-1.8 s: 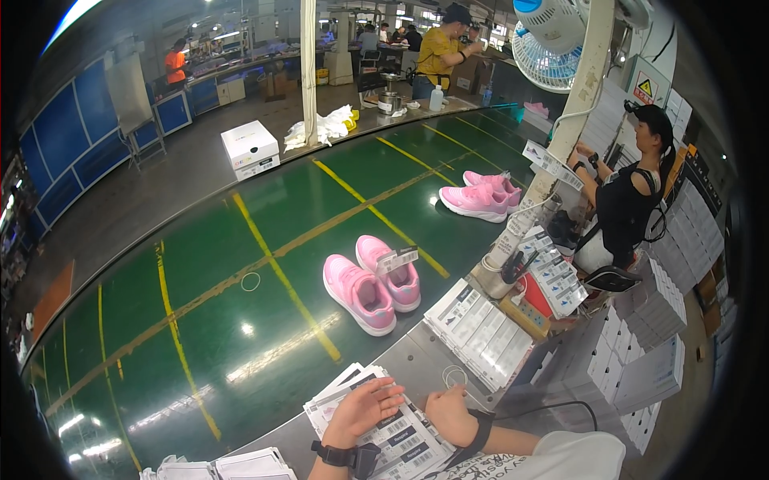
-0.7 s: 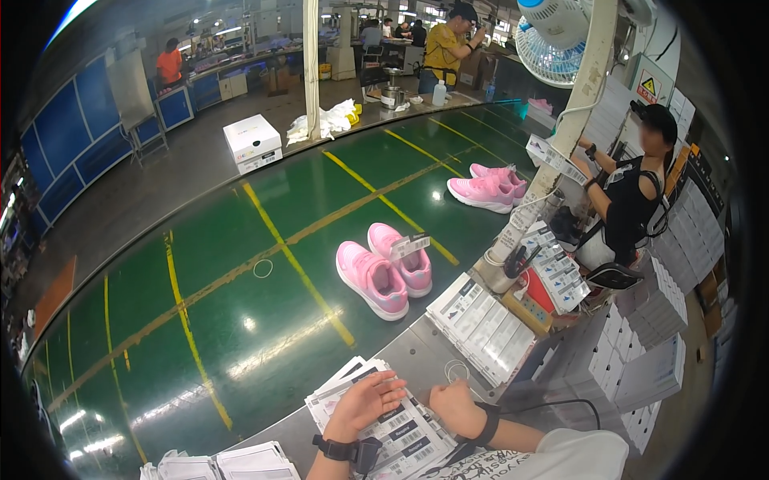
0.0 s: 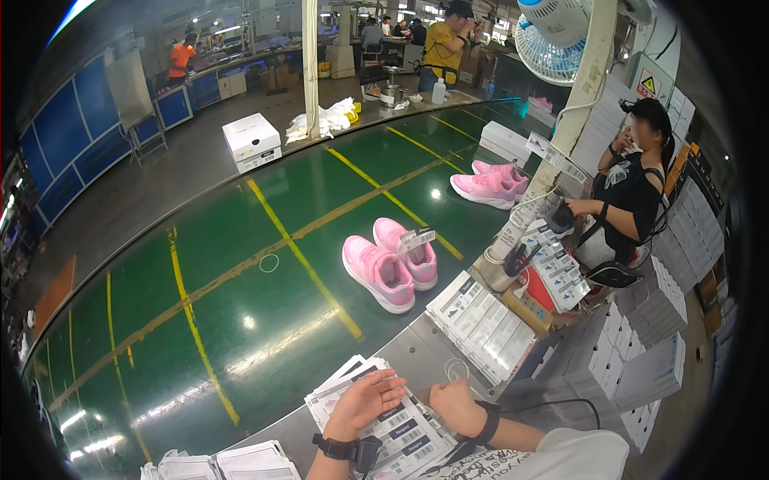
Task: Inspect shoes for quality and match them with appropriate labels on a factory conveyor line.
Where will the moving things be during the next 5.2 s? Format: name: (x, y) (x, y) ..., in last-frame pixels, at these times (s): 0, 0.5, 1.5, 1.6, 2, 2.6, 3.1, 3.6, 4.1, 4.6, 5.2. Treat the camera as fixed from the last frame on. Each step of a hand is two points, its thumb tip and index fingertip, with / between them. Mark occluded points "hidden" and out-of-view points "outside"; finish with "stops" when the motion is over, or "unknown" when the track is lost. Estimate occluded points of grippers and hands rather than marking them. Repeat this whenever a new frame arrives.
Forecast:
right hand: (443, 405)/(443, 390) (443, 405)/(443, 391) (451, 391)/(450, 391) (455, 388)/(454, 384) (442, 391)/(445, 389) (443, 395)/(446, 392) (421, 424)/(397, 390) (347, 455)/(338, 381) (358, 366)/(333, 333) (336, 420)/(329, 399) (370, 425)/(353, 379)

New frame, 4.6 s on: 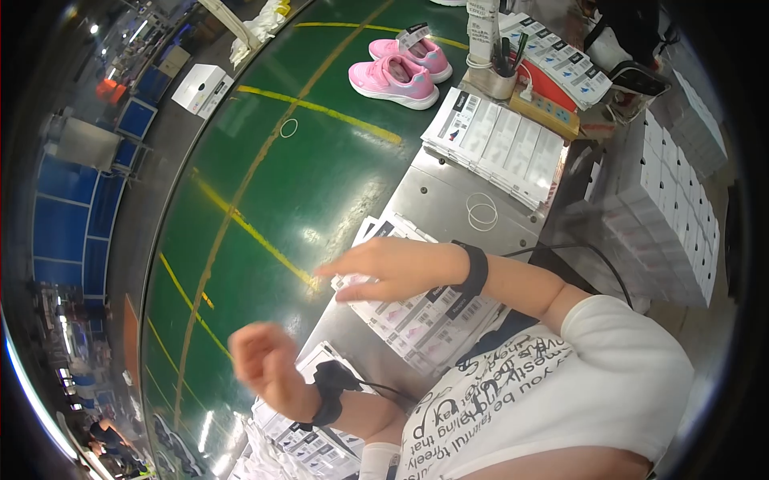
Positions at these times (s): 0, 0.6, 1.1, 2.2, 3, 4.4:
left hand: (285, 345)/(279, 323) (238, 315)/(243, 289) (260, 294)/(268, 279) unknown
right hand: (345, 300)/(337, 278) (406, 292)/(372, 247) (425, 296)/(374, 245) stops

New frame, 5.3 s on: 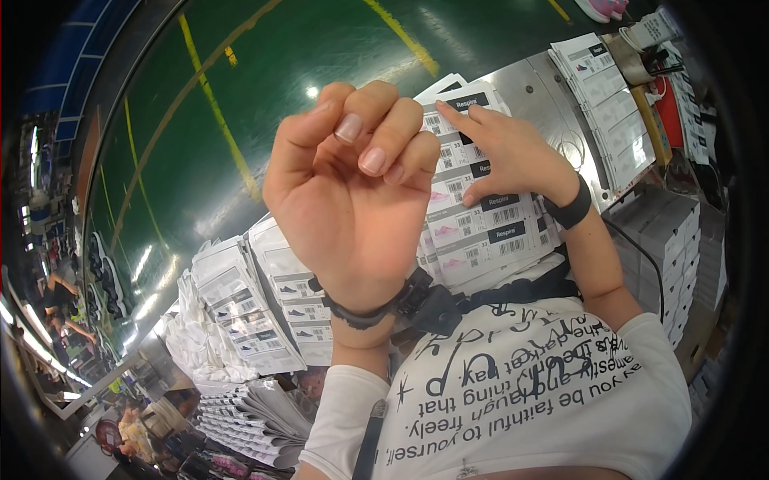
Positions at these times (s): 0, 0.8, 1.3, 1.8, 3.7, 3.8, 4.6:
left hand: (318, 107)/(322, 136) (306, 106)/(308, 142) (321, 96)/(319, 133) (346, 77)/(337, 85) (345, 61)/(350, 64) (345, 60)/(349, 64) (396, 61)/(389, 57)
right hand: (476, 197)/(445, 103) (475, 196)/(444, 102) (473, 195)/(446, 104) (465, 205)/(445, 131) (415, 286)/(423, 261) (415, 287)/(424, 262) (419, 283)/(423, 249)

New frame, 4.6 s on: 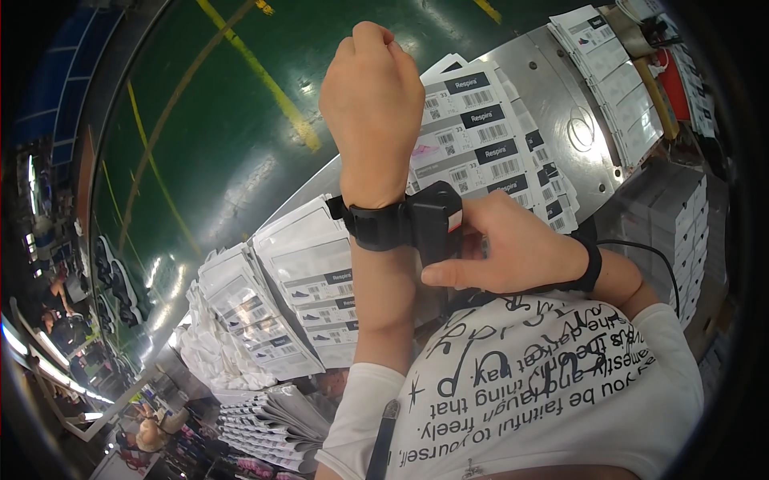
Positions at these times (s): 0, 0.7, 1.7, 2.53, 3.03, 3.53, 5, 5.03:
left hand: (390, 45)/(382, 42) (409, 34)/(406, 24) (385, 72)/(370, 61) (449, 107)/(429, 87) (432, 41)/(442, 83) (408, 41)/(395, 84) (585, 265)/(617, 215) (585, 266)/(619, 213)
right hand: (436, 283)/(437, 245) (423, 245)/(430, 216) (493, 125)/(473, 140) (635, 56)/(648, 80) (668, 74)/(673, 97) (660, 67)/(664, 83) unknown

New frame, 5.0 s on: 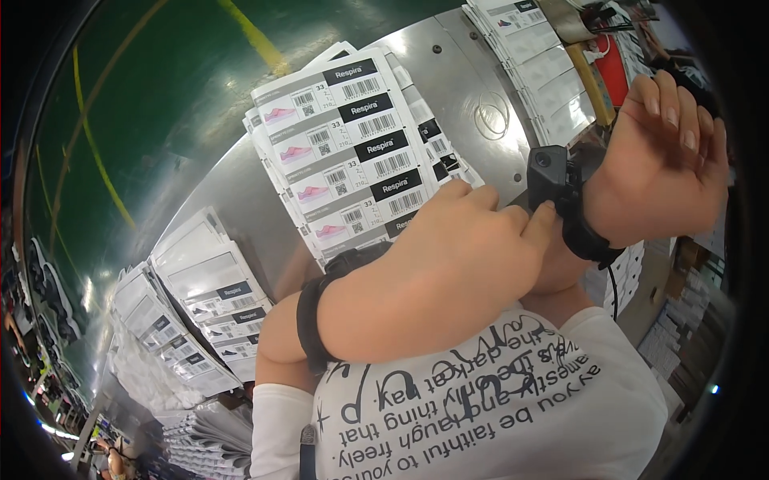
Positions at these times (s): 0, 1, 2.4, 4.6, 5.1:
black sneaker with white sole (left foot): hidden hidden hidden (64, 294) (52, 177)
black sneaker with white sole (right foot): hidden hidden hidden (66, 260) (102, 146)
left hand: (491, 271)/(534, 210) (499, 219)/(488, 143) outside (76, 279)/(72, 287) (127, 266)/(92, 261)
right hand: (709, 129)/(701, 145) (579, 10)/(555, 11) (406, 101)/(415, 84) (405, 26)/(397, 8) (267, 307)/(234, 141)

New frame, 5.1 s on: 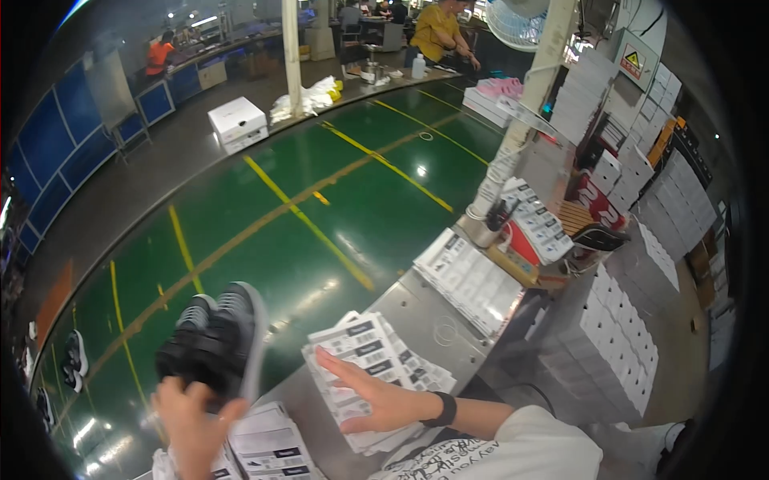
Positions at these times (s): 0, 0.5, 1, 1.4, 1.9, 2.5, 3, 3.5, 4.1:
black sneaker with white sole (left foot): (187, 340) (363, 378) (372, 385) (358, 375) (363, 388) (360, 397) (311, 388) (264, 339) (271, 332)
black sneaker with white sole (right foot): (233, 342) (394, 349) (397, 360) (385, 355) (397, 368) (395, 369) (382, 343) (290, 313) (302, 302)
left hand: (238, 411)/(211, 399) (376, 414)/(346, 397) (366, 392)/(365, 376) (351, 358)/(348, 357) (388, 426)/(384, 405) (348, 422)/(348, 375) (329, 379)/(312, 348) (262, 373)/(251, 354) (290, 479)/outside
right hand: (340, 426)/(321, 359) (421, 377)/(412, 346) (400, 360)/(396, 350) (368, 342)/(371, 341) (422, 404)/(411, 388) (426, 361)/(383, 354) (380, 332)/(363, 307) (298, 309)/(292, 281) (315, 436)/(279, 423)

